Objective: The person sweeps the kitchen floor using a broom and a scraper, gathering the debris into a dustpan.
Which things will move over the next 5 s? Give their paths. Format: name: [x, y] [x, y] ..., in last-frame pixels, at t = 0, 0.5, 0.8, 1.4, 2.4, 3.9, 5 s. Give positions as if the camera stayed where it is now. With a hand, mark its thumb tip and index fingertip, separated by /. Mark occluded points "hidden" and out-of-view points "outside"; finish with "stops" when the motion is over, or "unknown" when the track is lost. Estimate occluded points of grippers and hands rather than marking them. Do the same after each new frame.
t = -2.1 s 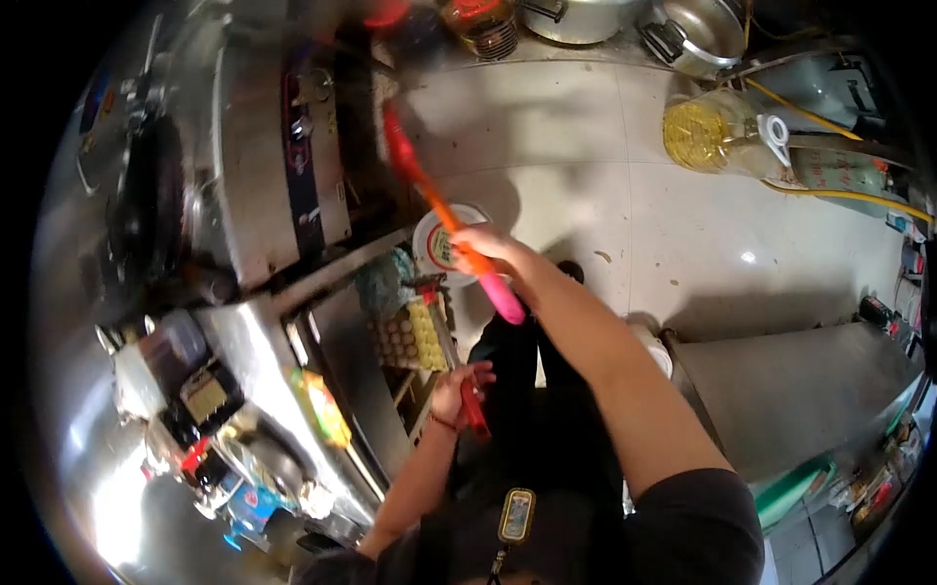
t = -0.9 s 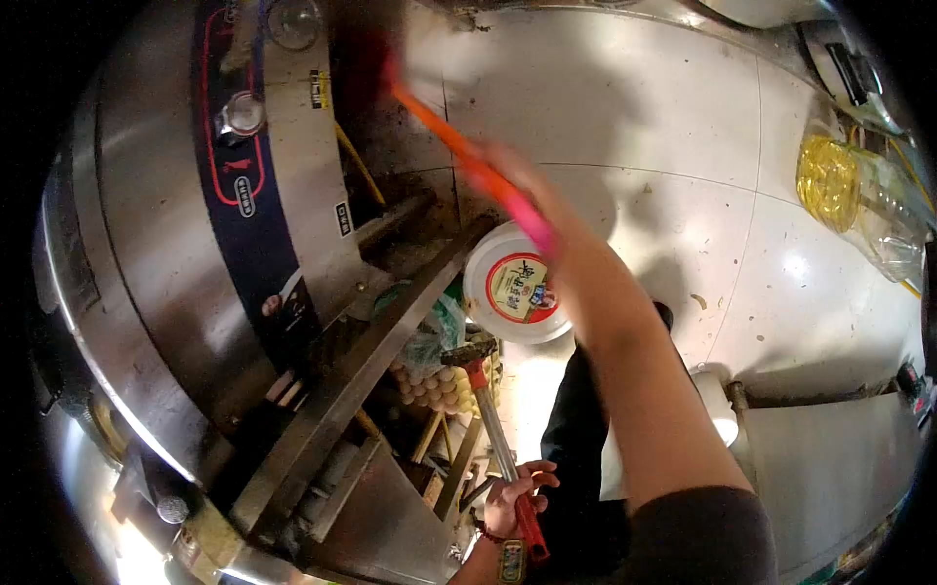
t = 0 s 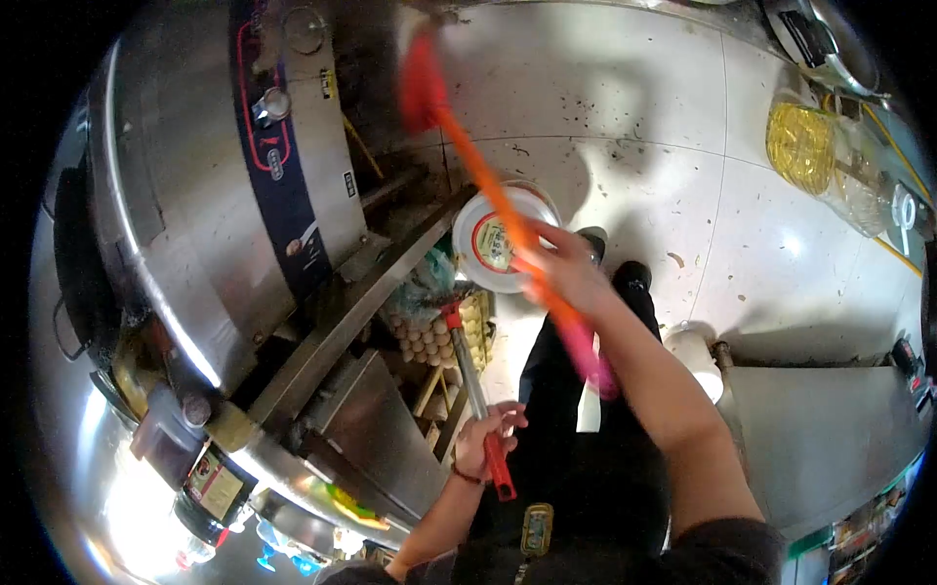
red broom with orange handle: [477, 168] [532, 185] [477, 177] [509, 130] [716, 381] [823, 358] [845, 349]
metal scraper with red grip: [474, 392] [467, 375] [469, 379] [471, 386] [513, 419] [807, 438] [911, 271]
left hand: [497, 416]/[513, 408] [489, 410]/[494, 416] [493, 409]/[502, 409] [492, 411]/[496, 418] [525, 438]/[528, 447] [778, 469]/[767, 480] [918, 311]/[904, 313]
right hand: [522, 249]/[516, 221] [580, 254]/[576, 235] [540, 227]/[534, 216] [537, 175]/[535, 181] [700, 470]/[714, 434] [801, 396]/[795, 382] [830, 398]/[821, 383]

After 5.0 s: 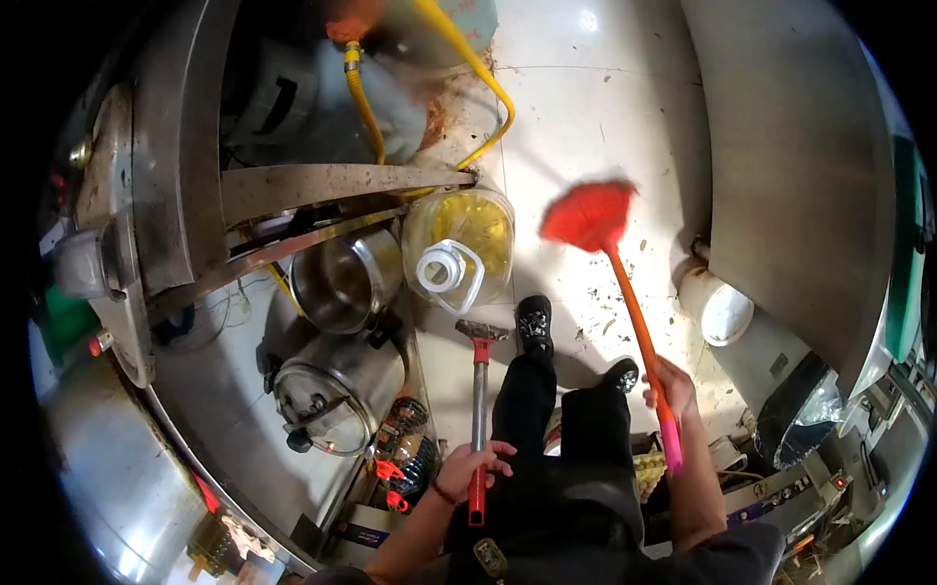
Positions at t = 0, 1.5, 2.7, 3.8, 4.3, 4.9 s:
red broom with orange handle: [627, 292] [709, 72] outside hidden hidden hidden
metal scraper with red grip: [479, 412] outside hidden hidden hidden hidden
left hand: [493, 456]/[506, 453] outside unknown
right hand: [657, 365]/[650, 356] [742, 113]/[732, 116] unknown

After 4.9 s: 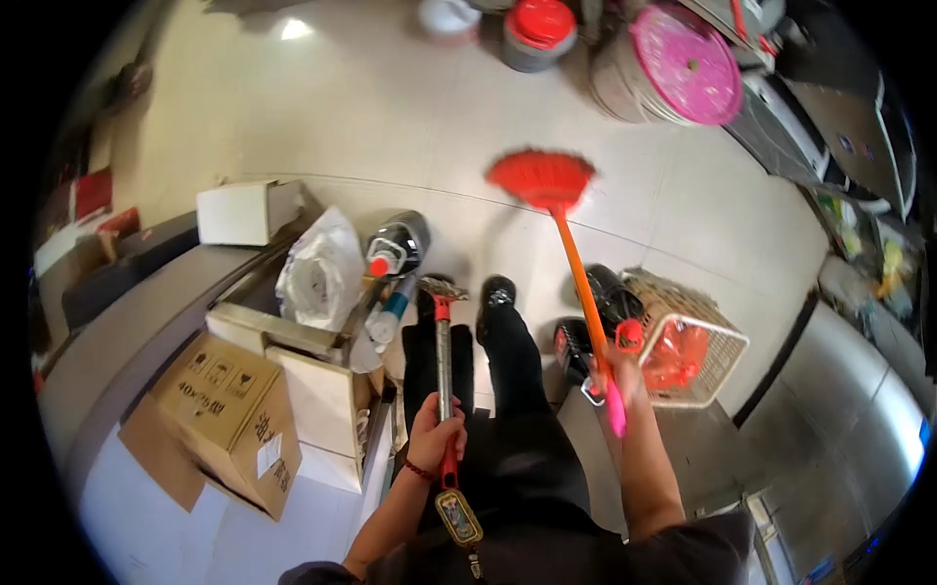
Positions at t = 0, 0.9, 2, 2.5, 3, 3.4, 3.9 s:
red broom with orange handle: [574, 263] [395, 132] [610, 382] [705, 266] [543, 431] [503, 451] [503, 501]
metal scraper with red grip: [445, 374] [320, 359] [490, 417] [596, 320] [721, 319] [623, 490] [531, 537]
left hand: [460, 421]/[455, 404] [339, 406]/[337, 390] [485, 462]/[490, 440] [578, 367]/[579, 350] [699, 341]/[702, 329] [606, 503]/[609, 494] [517, 552]/[517, 543]
right hand: [610, 340]/[601, 345] [428, 190]/[433, 178] [596, 454]/[598, 434] [692, 274]/[691, 265] [498, 476]/[503, 465] [465, 473]/[465, 463] [477, 506]/[477, 500]

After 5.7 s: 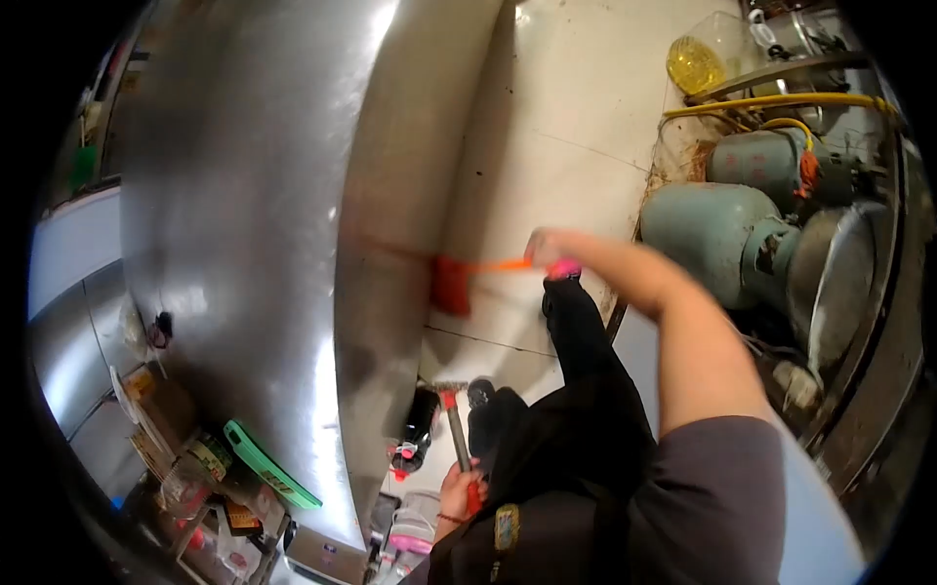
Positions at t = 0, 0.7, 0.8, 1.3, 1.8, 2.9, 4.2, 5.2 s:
red broom with orange handle: [495, 266] [590, 213] [572, 232] [618, 66] outside outside outside hidden
metal scraper with red grip: [458, 439] [481, 326] [469, 320] [454, 274] [536, 99] outside hidden outside
left hand: [475, 473]/[474, 462] [499, 366]/[498, 350] [482, 358]/[484, 343] [467, 310]/[469, 295] [557, 120]/[553, 116] unknown
right hand: [536, 273]/[536, 271] [606, 300]/[610, 285] [580, 298]/[580, 288] [636, 126]/[633, 128] [653, 11]/[652, 15] outside unknown

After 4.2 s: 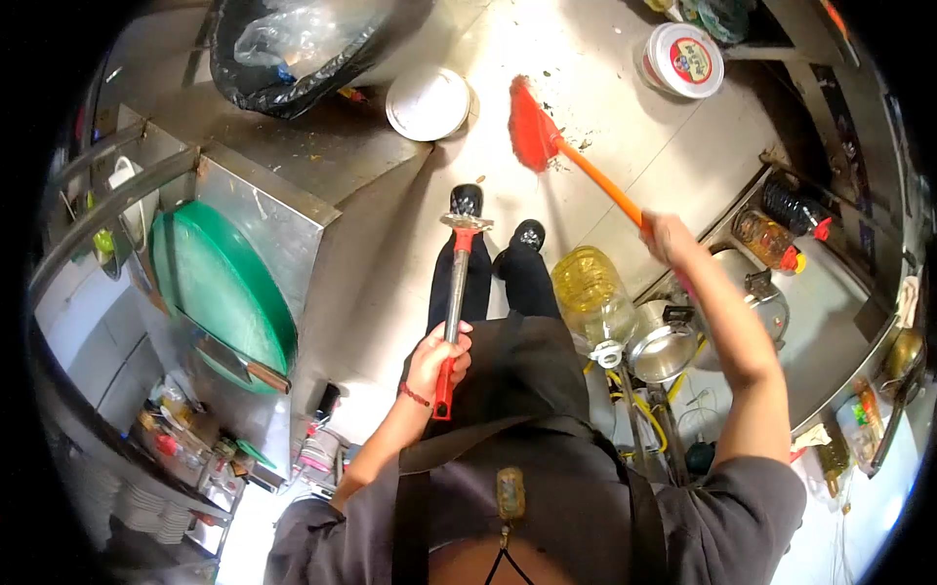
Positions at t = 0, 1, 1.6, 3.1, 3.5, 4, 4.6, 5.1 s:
red broom with orange handle: [593, 173] [529, 185] [504, 252] [559, 249] [568, 269] [577, 200] [574, 50] [594, 49]
metal scraper with red grip: [455, 307] [394, 309] [388, 345] [462, 226] [503, 135] [508, 154] [484, 137] [476, 94]
left hand: [460, 349]/[465, 330] [392, 349]/[400, 334] [385, 378]/[391, 365] [458, 237]/[458, 235] [497, 149]/[498, 158] [497, 174]/[494, 165] [479, 160]/[479, 158] [476, 112]/[474, 113]
right hand: [644, 234]/[645, 228] [511, 252]/[514, 244] [481, 319]/[495, 302] [530, 347]/[548, 330] [540, 371]/[558, 358] [569, 306]/[582, 284] [621, 133]/[615, 106] [649, 114]/[640, 94]

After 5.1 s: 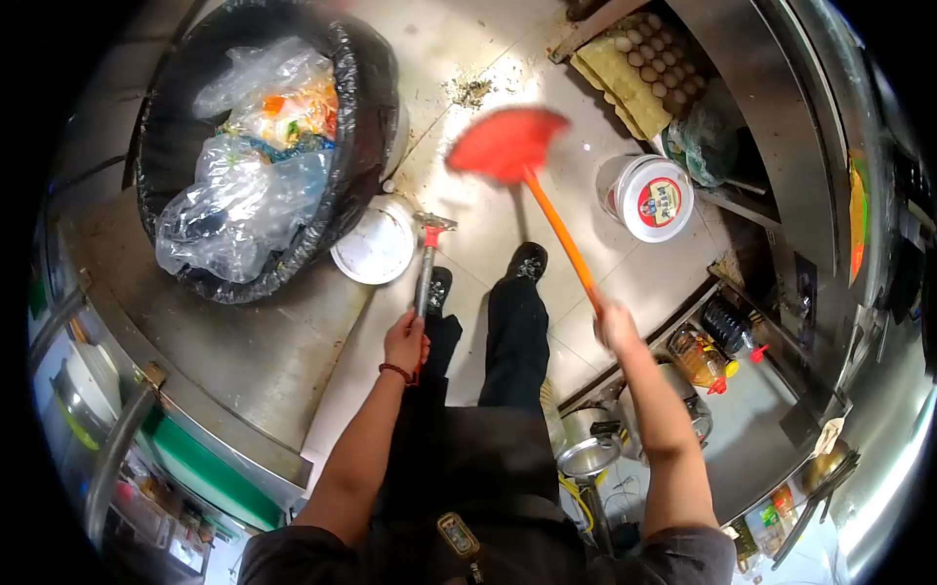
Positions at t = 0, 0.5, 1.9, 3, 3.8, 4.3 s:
red broom with orange handle: [556, 225] [631, 248] [524, 192] [507, 194] [575, 214] [501, 84]
metal scraper with red grip: [423, 290] [439, 285] [469, 283] [477, 319] [474, 334] [476, 305]
left hand: [422, 319]/[420, 308] [443, 318]/[442, 310] [485, 314]/[483, 310] [490, 344]/[488, 341] [490, 359]/[486, 353] [494, 338]/[490, 331]
right hand: [598, 315]/[595, 289] [667, 344]/[666, 311] [574, 275]/[567, 233] [615, 265]/[579, 231] [693, 318]/[669, 279] [556, 157]/[544, 122]

